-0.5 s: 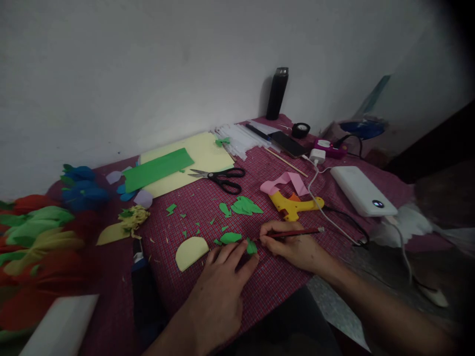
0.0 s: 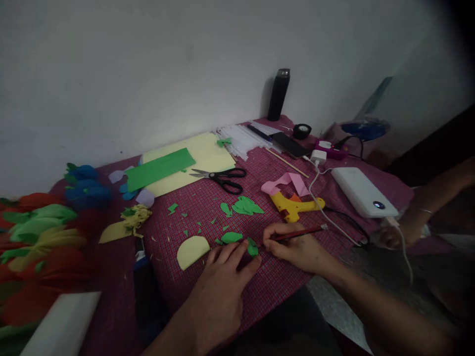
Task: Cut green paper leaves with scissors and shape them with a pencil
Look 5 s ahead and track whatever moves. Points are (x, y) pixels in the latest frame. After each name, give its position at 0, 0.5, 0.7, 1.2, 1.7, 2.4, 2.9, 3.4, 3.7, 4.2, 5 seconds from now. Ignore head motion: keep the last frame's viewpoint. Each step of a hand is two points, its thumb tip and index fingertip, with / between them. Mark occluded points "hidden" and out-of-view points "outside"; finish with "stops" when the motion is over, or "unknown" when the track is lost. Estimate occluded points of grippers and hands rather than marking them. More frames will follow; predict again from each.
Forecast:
red pencil: (295, 233) (296, 233) (294, 235) (294, 237) (296, 232) (289, 237) (295, 234) (292, 238) (294, 236) (297, 234) (308, 227)
right hand: (268, 244)/(268, 249) (270, 244)/(270, 248) (268, 247)/(269, 251) (271, 250)/(269, 254) (268, 238)/(268, 242) (263, 243)/(261, 247) (267, 242)/(266, 246) (265, 246)/(265, 251) (268, 247)/(267, 252) (271, 246)/(271, 251) (278, 233)/(279, 237)

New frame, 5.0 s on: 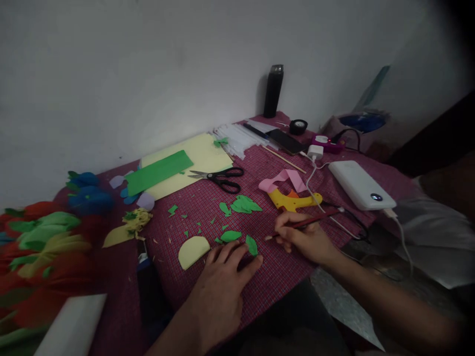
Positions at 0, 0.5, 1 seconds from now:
red pencil: (304, 222) (307, 235) (269, 262)
left hand: (237, 292)/(266, 261) (207, 250)/(223, 234) (213, 252)/(223, 236)
right hand: (275, 230)/(277, 234) (278, 228)/(272, 224) (253, 260)/(253, 250)

